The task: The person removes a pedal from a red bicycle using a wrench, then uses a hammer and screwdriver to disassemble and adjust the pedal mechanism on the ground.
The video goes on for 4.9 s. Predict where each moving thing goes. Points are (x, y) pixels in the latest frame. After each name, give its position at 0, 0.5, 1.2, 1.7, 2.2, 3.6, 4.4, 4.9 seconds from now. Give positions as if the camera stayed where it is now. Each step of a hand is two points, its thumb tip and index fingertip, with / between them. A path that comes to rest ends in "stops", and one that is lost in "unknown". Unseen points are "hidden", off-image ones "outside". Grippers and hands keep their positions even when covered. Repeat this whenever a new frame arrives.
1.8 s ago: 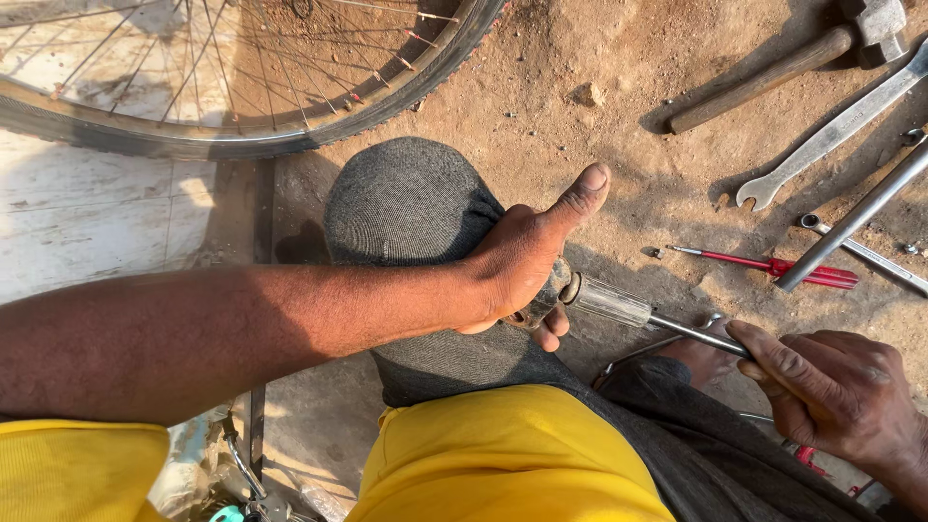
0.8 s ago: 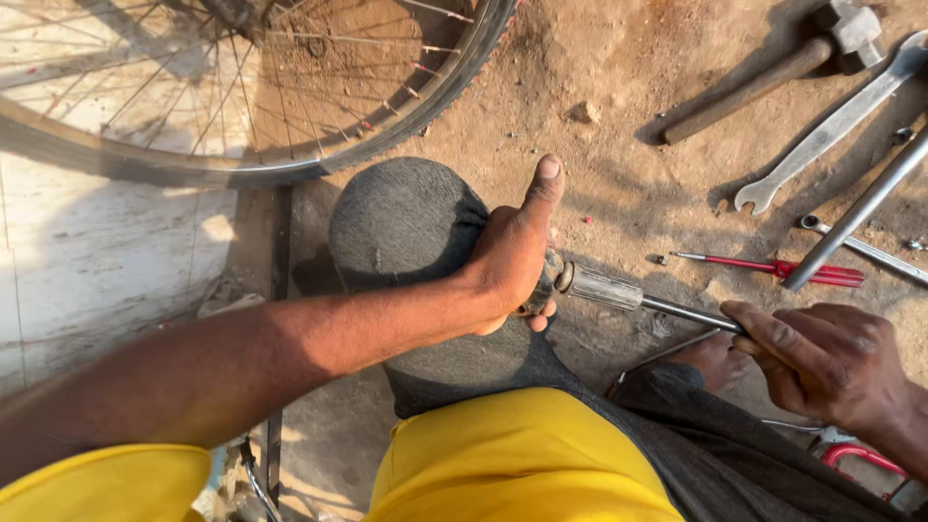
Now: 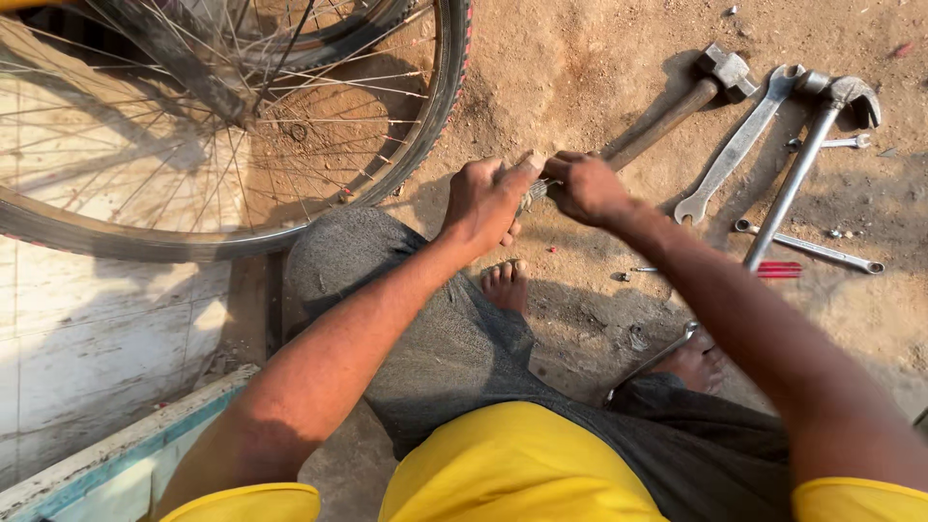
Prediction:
black metal bicycle kickstand: (548, 186) (511, 179) (501, 184) (492, 183) (511, 179) (494, 184) (489, 167) (541, 126)
left hand: (529, 155)/(517, 191) (452, 137)/(465, 163) (446, 155)/(464, 177) (419, 154)/(431, 179) (451, 138)/(447, 177) (435, 159)/(437, 177) (428, 131)/(428, 155) (491, 13)/(490, 69)
right hand: (551, 185)/(543, 175) (496, 184)/(491, 175) (500, 195)/(485, 155) (491, 195)/(477, 152) (496, 183)/(492, 153) (496, 193)/(484, 150) (493, 171)/(488, 148) (523, 142)/(539, 122)

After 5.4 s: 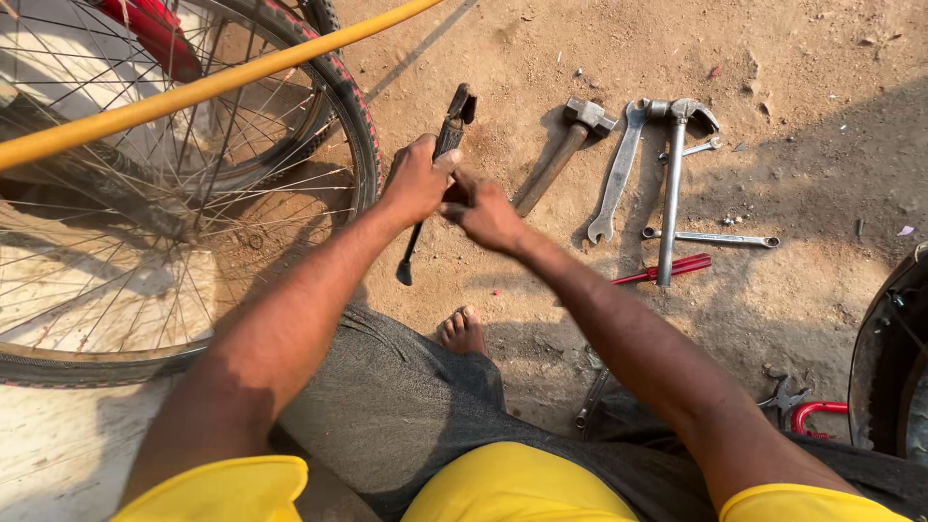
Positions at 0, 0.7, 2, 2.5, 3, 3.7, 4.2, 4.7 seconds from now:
black metal bicycle kickstand: (438, 167) (519, 210) (523, 235) (519, 257) (519, 219) (499, 210) (498, 186) (513, 176)
left hand: (459, 157)/(442, 158) (542, 230)/(526, 203) (548, 252)/(532, 232) (548, 279)/(520, 256) (537, 235)/(534, 193) (527, 202)/(516, 198) (521, 179)/(512, 168) (546, 188)/(532, 174)
right hand: (451, 198)/(447, 178) (548, 152)/(534, 161) (547, 203)/(544, 219) (533, 223)/(523, 235) (514, 173)/(515, 195) (427, 136)/(451, 75) (430, 97)/(459, 57) (468, 87)/(487, 100)

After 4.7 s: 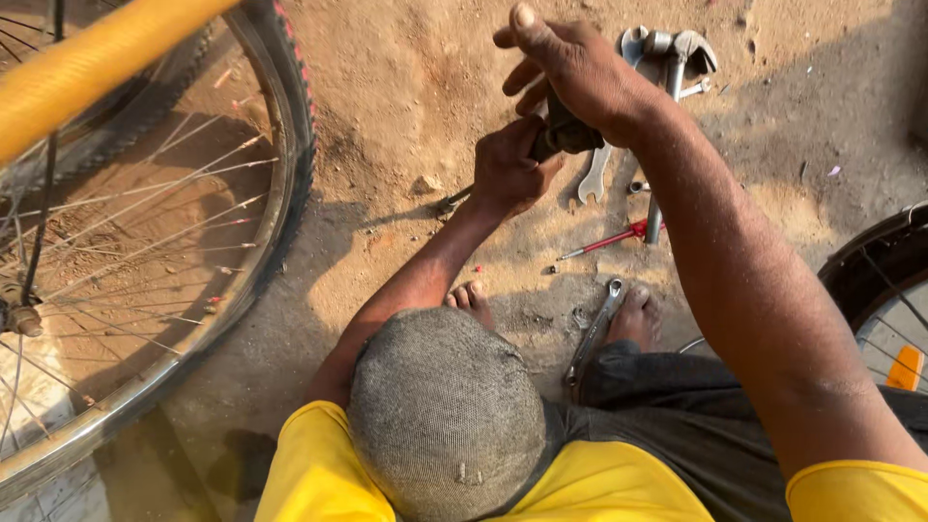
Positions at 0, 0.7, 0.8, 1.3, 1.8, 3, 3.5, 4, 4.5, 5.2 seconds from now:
black metal bicycle kickstand: (539, 148) (435, 105) (422, 103) (428, 126) (474, 129) (472, 209) (469, 215) (477, 219) (499, 113) (491, 114)
wooden-handled sledge hammer: (562, 86) (562, 86) (562, 86) (562, 86) (587, 112) (594, 98) (596, 104) (605, 102) (569, 102) (569, 102)
steel claw hammer: (673, 90) (673, 90) (673, 90) (673, 90) (673, 90) (673, 90) (673, 90) (673, 90) (685, 118) (675, 127)
left hand: (562, 155)/(546, 137) (473, 83)/(444, 87) (456, 75)/(428, 79) (465, 104)/(433, 89) (503, 126)/(488, 130) (469, 165)/(490, 176) (485, 158)/(489, 170) (497, 162)/(499, 171) (557, 91)/(544, 57) (540, 101)/(533, 63)
right hand: (524, 30)/(504, 34) (598, 47)/(583, 61) (585, 94)/(574, 97) (534, 105)/(554, 131) (550, 134)/(570, 139) (546, 141)/(572, 148) (545, 140)/(571, 147) (547, 140)/(571, 147) (614, 145)/(629, 139) (625, 165)/(638, 164)

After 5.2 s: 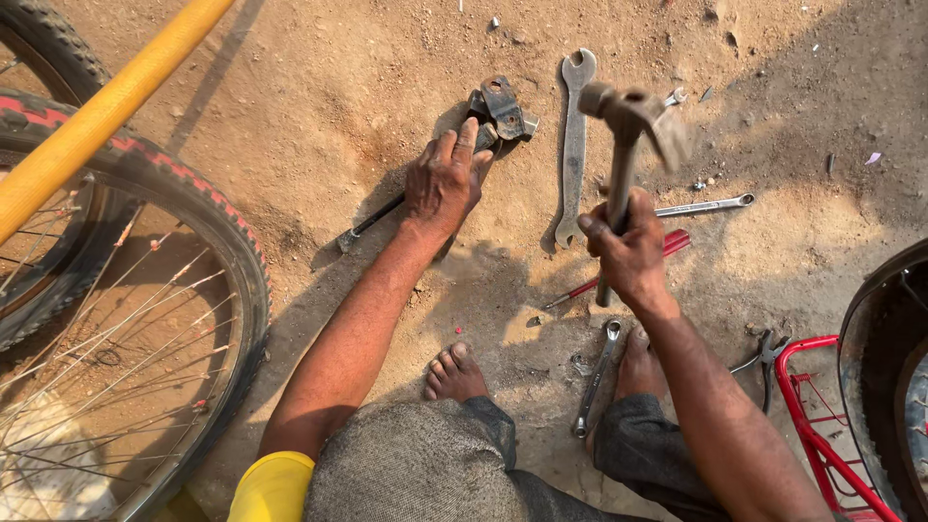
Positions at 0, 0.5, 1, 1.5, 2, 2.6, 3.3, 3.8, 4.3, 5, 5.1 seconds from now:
black metal bicycle kickstand: (435, 177) (435, 176) (434, 174) (429, 178) (430, 177) (453, 224) (392, 284) (457, 274) (478, 279) (446, 332) (446, 331)
steel claw hammer: (622, 174) (666, 216) (579, 161) (540, 164) (585, 160) (574, 240) stops
left hand: (485, 152)/(468, 116) (484, 155)/(465, 119) (481, 159)/(462, 124) (480, 152)/(461, 116) (479, 150)/(461, 114) (493, 222)/(493, 182) (458, 252)/(451, 232) (502, 272)/(485, 238) (497, 284)/(504, 267) (486, 276)/(495, 275) (487, 277)/(496, 276)
right hand: (585, 211)/(603, 204) (618, 241)/(619, 227) (577, 193)/(582, 165) (558, 184)/(565, 143) (580, 183)/(594, 143) (588, 153)/(542, 150) (576, 192)/(531, 191) (578, 201)/(521, 187) (545, 175)/(491, 180) (531, 187)/(489, 197) (529, 188)/(488, 195)

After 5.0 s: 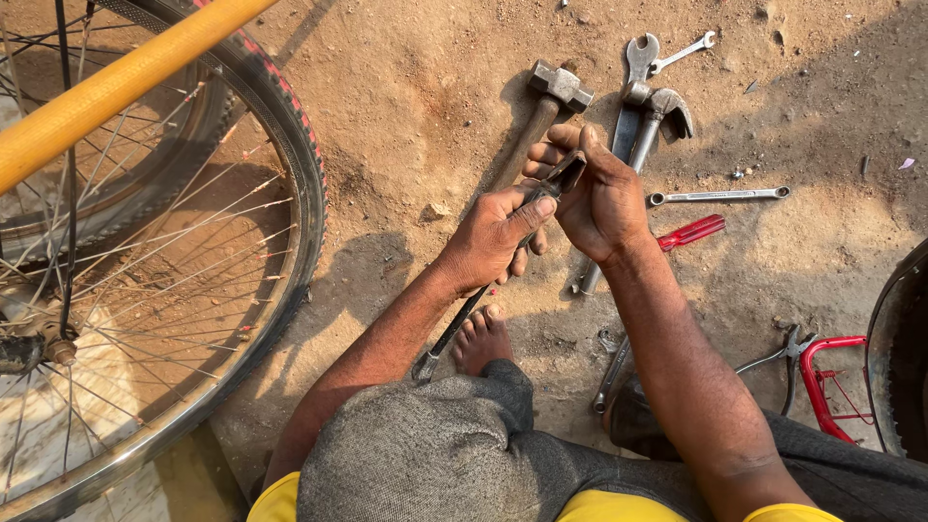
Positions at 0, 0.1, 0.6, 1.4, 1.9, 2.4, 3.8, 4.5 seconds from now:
black metal bicycle kickstand: (500, 261) (501, 260) (488, 232) (492, 247) (520, 257) (518, 260) (502, 272) (521, 297)
left hand: (549, 202)/(550, 216) (548, 205)/(549, 218) (548, 241)/(531, 197) (541, 247)/(526, 191) (547, 264)/(522, 232) (539, 258)/(524, 229) (547, 262)/(530, 257) (554, 287)/(542, 289)
right hand: (597, 128)/(556, 136) (596, 127)/(556, 134) (566, 147)/(542, 179) (592, 134)/(556, 166) (558, 150)/(540, 189) (596, 142)/(550, 186) (562, 171)/(539, 180) (546, 166)/(521, 175)

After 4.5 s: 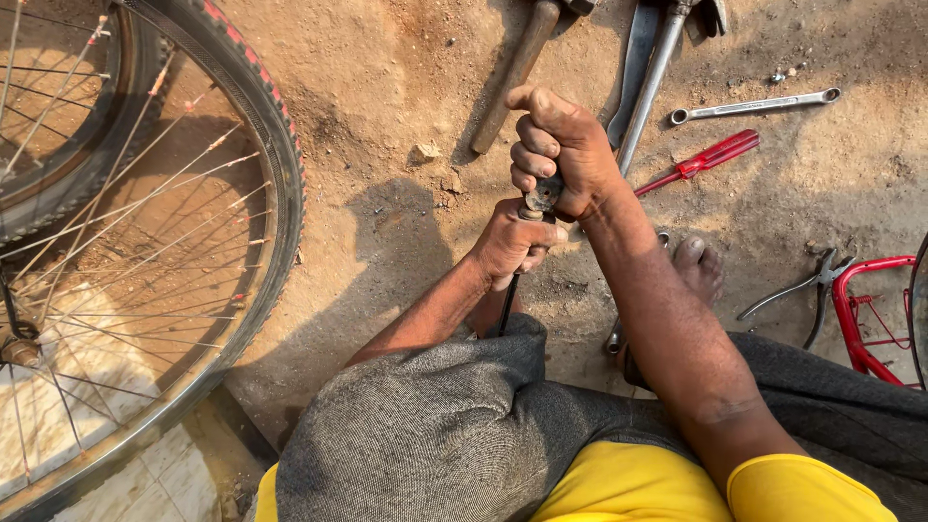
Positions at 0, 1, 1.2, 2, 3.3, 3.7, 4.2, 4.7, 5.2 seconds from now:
black metal bicycle kickstand: (525, 244) (527, 251) (535, 232) (469, 153) (486, 148) (492, 142) (487, 136) (480, 132) (482, 164)
left hand: (562, 229)/(549, 232) (565, 231)/(559, 228) (570, 214)/(562, 205) (493, 105)/(485, 111) (499, 105)/(498, 98) (503, 102)/(496, 74) (508, 89)/(492, 83) (501, 91)/(484, 68) (500, 126)/(498, 102)
right hand: (548, 85)/(518, 99) (519, 119)/(496, 129) (526, 94)/(503, 105) (380, 9)/(372, 30) outside/(431, 15) outside/(461, 17) (426, 49)/(448, 65) outside/(436, 35) (486, 18)/(448, 26)

